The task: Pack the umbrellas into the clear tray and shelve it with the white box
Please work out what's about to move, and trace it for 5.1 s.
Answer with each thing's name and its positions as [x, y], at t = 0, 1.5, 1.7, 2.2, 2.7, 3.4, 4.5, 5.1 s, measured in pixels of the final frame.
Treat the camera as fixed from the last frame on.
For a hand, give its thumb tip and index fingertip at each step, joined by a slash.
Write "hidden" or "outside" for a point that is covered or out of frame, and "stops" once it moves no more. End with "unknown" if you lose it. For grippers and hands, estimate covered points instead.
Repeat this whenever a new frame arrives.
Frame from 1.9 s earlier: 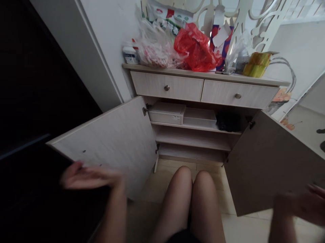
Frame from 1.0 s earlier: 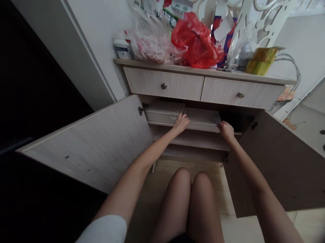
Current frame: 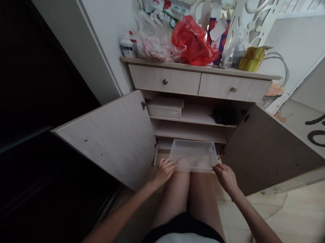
navy patterned folded umbrella: hidden [212, 118] [202, 134] [191, 149] stops
dark blue folded umbrella: hidden hidden hidden hidden hidden [220, 117] hidden [193, 156]
left hand: [175, 167]/[178, 168] [174, 161]/[173, 154] stops
right hand: [215, 169]/[213, 171] [217, 124]/[217, 121] [215, 140]/[212, 134] [206, 152]/[201, 148] [212, 129]/[212, 127] [223, 123]/[225, 121] unknown

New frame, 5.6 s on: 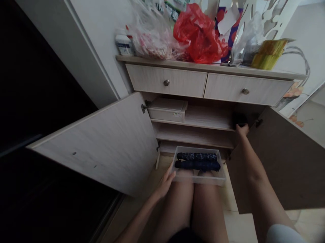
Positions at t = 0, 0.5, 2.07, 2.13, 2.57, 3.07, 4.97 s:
white box: [168, 111] [168, 111] [168, 111] [168, 110] [181, 114] [182, 114] [195, 138]
dark plaid folded umbrella: [240, 120] [214, 143] [204, 166] [204, 166] [204, 166] [204, 166] hidden
left hand: [175, 171]/[175, 160] [176, 171]/[176, 161] [178, 116]/[178, 110] [178, 114]/[180, 110] [192, 115]/[192, 111] [165, 111]/[165, 115] [171, 139]/[172, 139]
right hand: [236, 125]/[240, 124] [233, 152]/[231, 146] [221, 162]/[213, 160] stops

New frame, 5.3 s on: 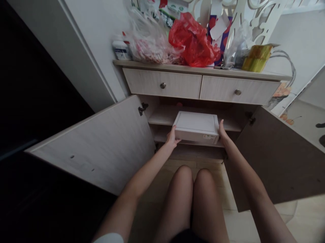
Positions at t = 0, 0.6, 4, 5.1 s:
white box: [197, 128] [196, 118] [196, 110] hidden
left wooden cabinet door: [104, 144] [104, 144] [118, 149] [167, 130]
right wooden cabinet door: [270, 157] [270, 157] [264, 159] [226, 135]
left hand: [175, 126]/[175, 128] [180, 118]/[177, 120] [91, 173]/[89, 175] [187, 132]/[187, 133]
right hand: [222, 117]/[210, 119] [224, 114]/[215, 117] [291, 185]/[292, 183] [205, 131]/[205, 134]

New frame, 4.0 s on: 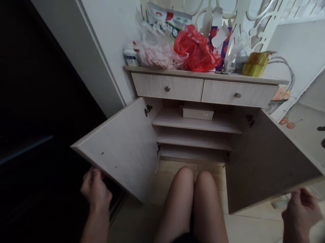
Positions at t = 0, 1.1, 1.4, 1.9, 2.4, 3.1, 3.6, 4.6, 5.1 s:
left wooden cabinet door: [124, 146] [170, 130] [171, 130] [172, 129] [172, 128] [171, 130] [171, 130] [171, 129] [170, 132]
right wooden cabinet door: [264, 161] [226, 136] [227, 135] [226, 133] [226, 132] [226, 134] [226, 134] [226, 134] [230, 140]
left hand: [100, 167]/[98, 169] [189, 133]/[189, 133] [192, 129]/[192, 129] [194, 125]/[193, 126] [194, 124]/[193, 124] [189, 134]/[186, 127] [185, 126]/[184, 118] [194, 122]/[196, 122] [187, 135]/[188, 134]
right hand: [291, 185]/[292, 184] [206, 131]/[207, 135] [204, 126]/[204, 129] [202, 122]/[202, 124] [201, 121]/[202, 122] [204, 137]/[207, 130] [212, 132]/[214, 120] [200, 120]/[200, 121] [213, 140]/[212, 138]

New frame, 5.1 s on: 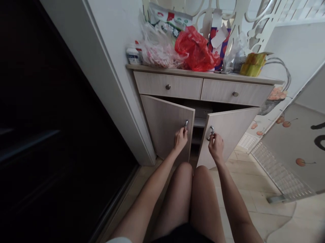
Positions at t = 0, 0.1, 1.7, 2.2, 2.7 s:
white box: [203, 111] [203, 111] [203, 111] [198, 110] [189, 111]
left wooden cabinet door: [170, 128] [168, 131] [115, 136] stops
right wooden cabinet door: [227, 137] [229, 137] [265, 158] stops
left hand: [186, 131]/[187, 131] [182, 135]/[183, 135] [106, 166]/[98, 162] [192, 113]/[191, 107] [180, 114]/[181, 108]
right hand: [211, 137]/[210, 135] [216, 141]/[215, 139] unknown

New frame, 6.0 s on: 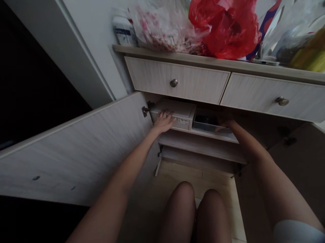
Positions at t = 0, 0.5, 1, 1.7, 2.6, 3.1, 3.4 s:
left wooden cabinet door: [86, 154] [86, 154] [86, 154] [86, 154] [86, 154] [130, 157] [152, 158]
right wooden cabinet door: [297, 182] [297, 182] [297, 182] [297, 182] [297, 182] [290, 180] [282, 177]
left hand: [174, 119]/[173, 113] [175, 119]/[172, 113] [175, 119]/[173, 112] [175, 119]/[172, 112] [65, 220]/[28, 209] unknown

